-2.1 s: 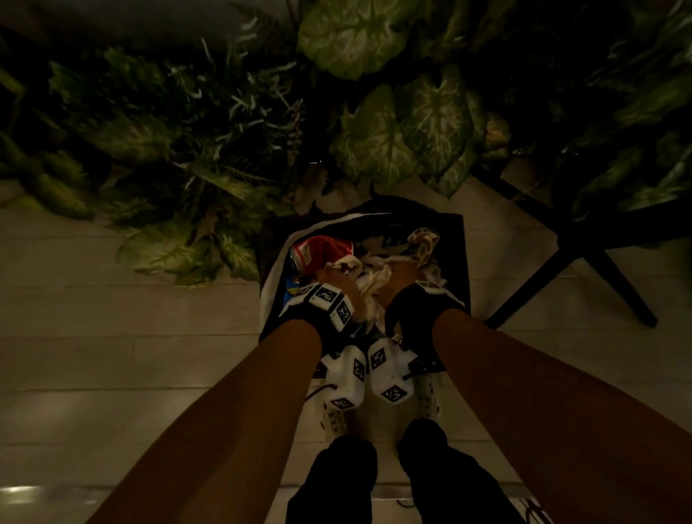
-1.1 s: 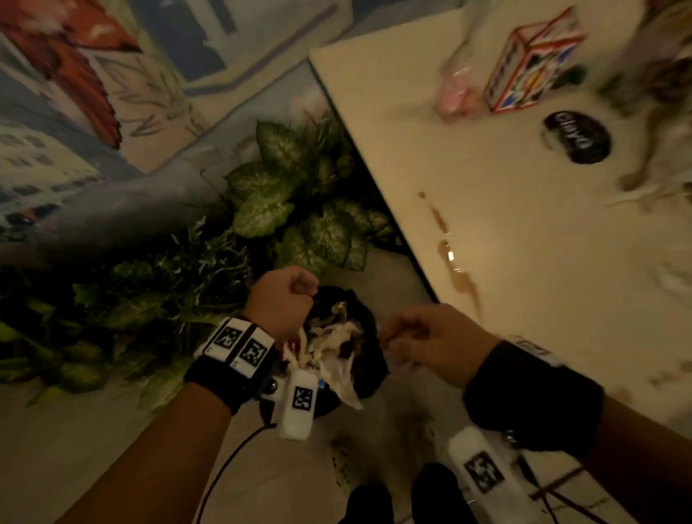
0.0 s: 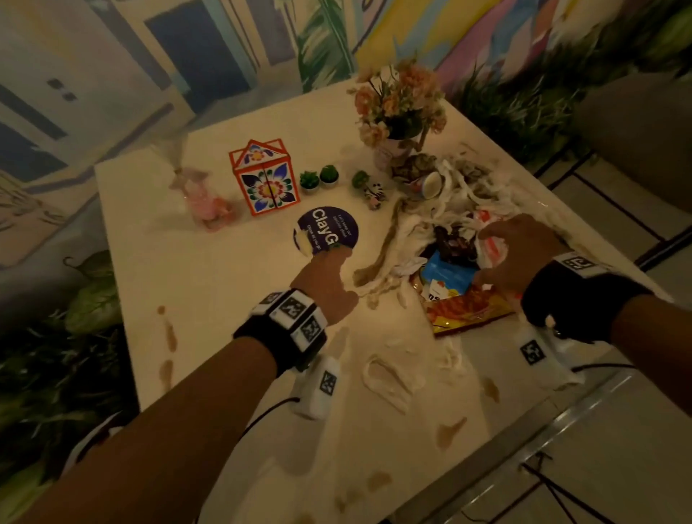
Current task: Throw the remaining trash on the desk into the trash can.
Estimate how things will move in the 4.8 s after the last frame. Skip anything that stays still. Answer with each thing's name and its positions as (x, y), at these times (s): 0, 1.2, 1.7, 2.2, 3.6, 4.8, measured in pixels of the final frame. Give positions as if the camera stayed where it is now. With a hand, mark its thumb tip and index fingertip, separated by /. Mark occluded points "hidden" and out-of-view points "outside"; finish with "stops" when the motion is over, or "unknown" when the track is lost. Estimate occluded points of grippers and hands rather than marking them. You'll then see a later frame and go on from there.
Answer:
yellow and red snack bag: (465, 306) (435, 283) (438, 253) (440, 231) (132, 445) (155, 480)
long stained tissue: (387, 251) (382, 249) (371, 276) (330, 249) (75, 456) outside
left hand: (356, 293)/(349, 249) (383, 272)/(382, 260) (354, 249)/(363, 247) (305, 227)/(316, 226) (87, 454)/(93, 442) (29, 445)/(37, 426)
right hand: (473, 282)/(483, 236) (462, 308)/(451, 263) (448, 261)/(453, 251) (457, 214)/(446, 186) (118, 471)/(119, 440) outside/(8, 472)

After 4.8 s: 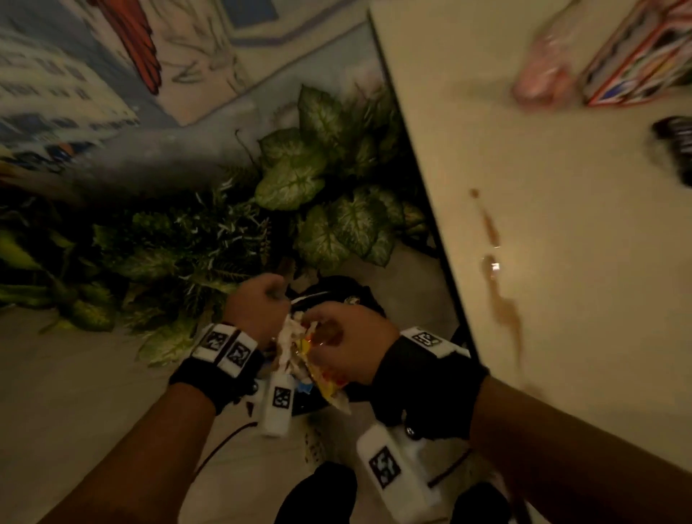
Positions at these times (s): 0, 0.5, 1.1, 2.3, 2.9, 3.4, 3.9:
small tissue scrap: outside outside outside outside outside outside (632, 226)
left hand: (286, 299)/(286, 283) (677, 271)/(683, 251) outside outside outside outside outside
right hand: (307, 351)/(300, 319) outside outside outside outside outside outside

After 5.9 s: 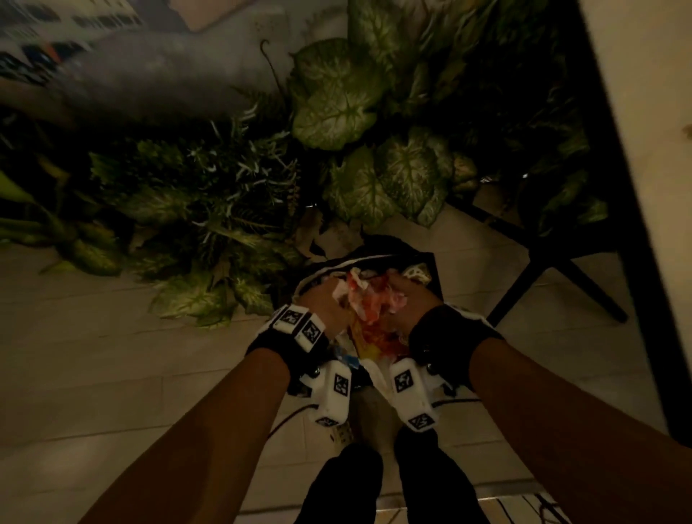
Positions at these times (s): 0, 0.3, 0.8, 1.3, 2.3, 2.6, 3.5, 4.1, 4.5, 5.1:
left hand: (348, 307)/(347, 283) (339, 284)/(329, 259) outside outside outside outside outside outside outside outside
right hand: (372, 316)/(380, 279) (399, 375)/(401, 335) outside unknown

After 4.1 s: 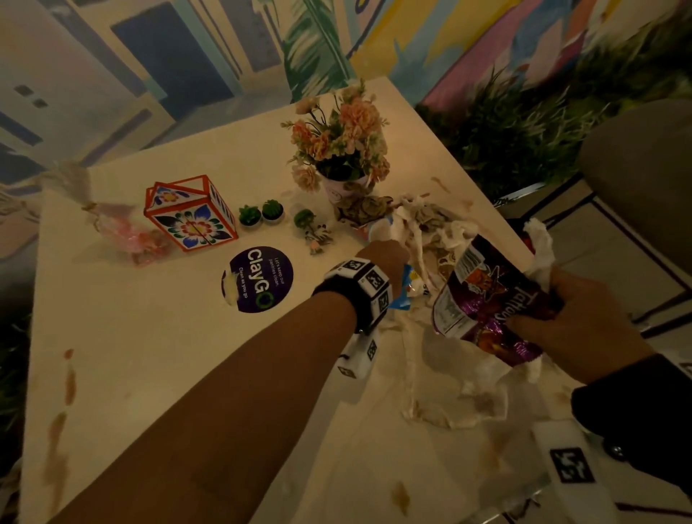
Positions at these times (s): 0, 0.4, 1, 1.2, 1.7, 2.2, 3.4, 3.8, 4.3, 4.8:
small blue packet: (402, 290) (352, 301) (62, 369) outside outside outside (34, 503) stops
purple Tattoos snack bag: (489, 303) (472, 265) (187, 235) (29, 305) outside outside outside outside hidden hidden
left hand: (399, 282)/(402, 266) (347, 300)/(350, 275) (65, 376)/(59, 357) outside outside outside outside outside (128, 474)/(123, 472) (277, 498)/(281, 489)
right hand: (504, 318)/(504, 288) (482, 279)/(482, 242) (173, 272)/(178, 210) (17, 346)/(3, 286) outside outside/(23, 462) (2, 512)/(23, 463) outside outside outside/(405, 502)

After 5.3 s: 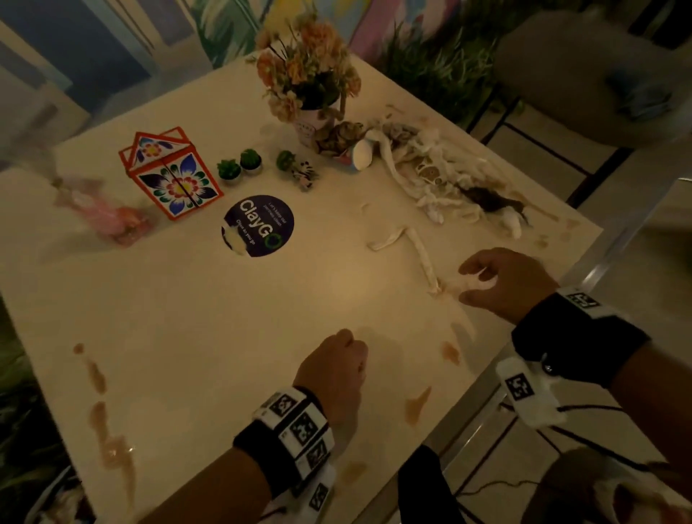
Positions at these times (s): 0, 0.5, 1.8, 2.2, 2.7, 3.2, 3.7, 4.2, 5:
long white paper strip: (427, 268) (421, 251) hidden hidden hidden hidden hidden hidden hidden
small paper cup: (358, 156) (358, 156) (368, 142) (378, 166) (386, 181) (376, 170) (297, 230) (149, 305) outside
bunch of shredded white tissues: (432, 173) (432, 173) (431, 173) (419, 182) (420, 192) (423, 146) (393, 150) (339, 192) outside
crumpled brown paper: (338, 137) (338, 137) (343, 137) (355, 153) (373, 154) (345, 167) (317, 179) (314, 185) (314, 185)
left hand: (358, 363)/(360, 365) (365, 226)/(365, 224) (369, 163)/(374, 162) (382, 180)/(382, 172) (374, 179)/(381, 183) (358, 172)/(371, 169) (284, 228)/(289, 230) (142, 308)/(134, 312) outside
right hand: (458, 299)/(460, 276) (466, 290)/(418, 272) (458, 194)/(455, 182) (439, 206)/(431, 175) (439, 198)/(438, 190) (447, 145)/(447, 132) (412, 165)/(414, 150) (341, 186)/(351, 151) outside

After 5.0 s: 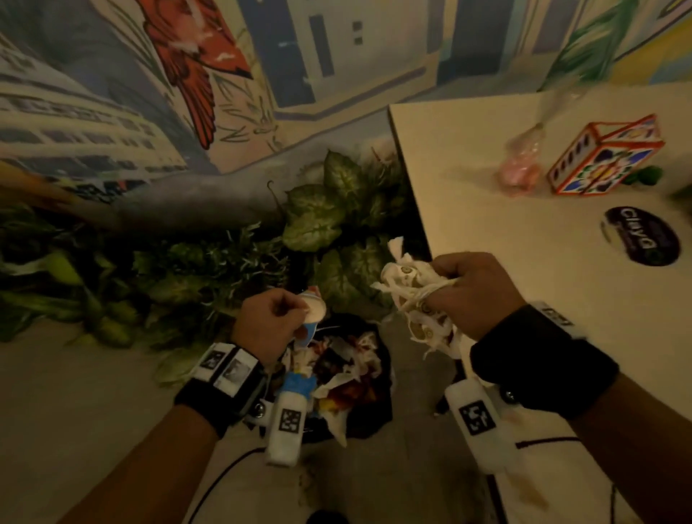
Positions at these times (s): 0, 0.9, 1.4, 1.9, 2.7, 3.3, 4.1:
small paper cup: (310, 312) (311, 357) (313, 351) (314, 355) (316, 365) hidden hidden
bunch of shredded white tissues: (416, 294) (337, 361) (334, 356) (331, 352) (364, 371) hidden hidden
left hand: (300, 311)/(303, 311) (313, 368)/(319, 365) (328, 369)/(323, 360) (322, 365)/(322, 343) (331, 319)/(352, 299) (575, 268)/(617, 254) outside
right hand: (421, 300)/(437, 292) (339, 365)/(348, 356) (339, 352)/(349, 350) (329, 356)/(347, 346) (411, 352)/(411, 345) outside outside

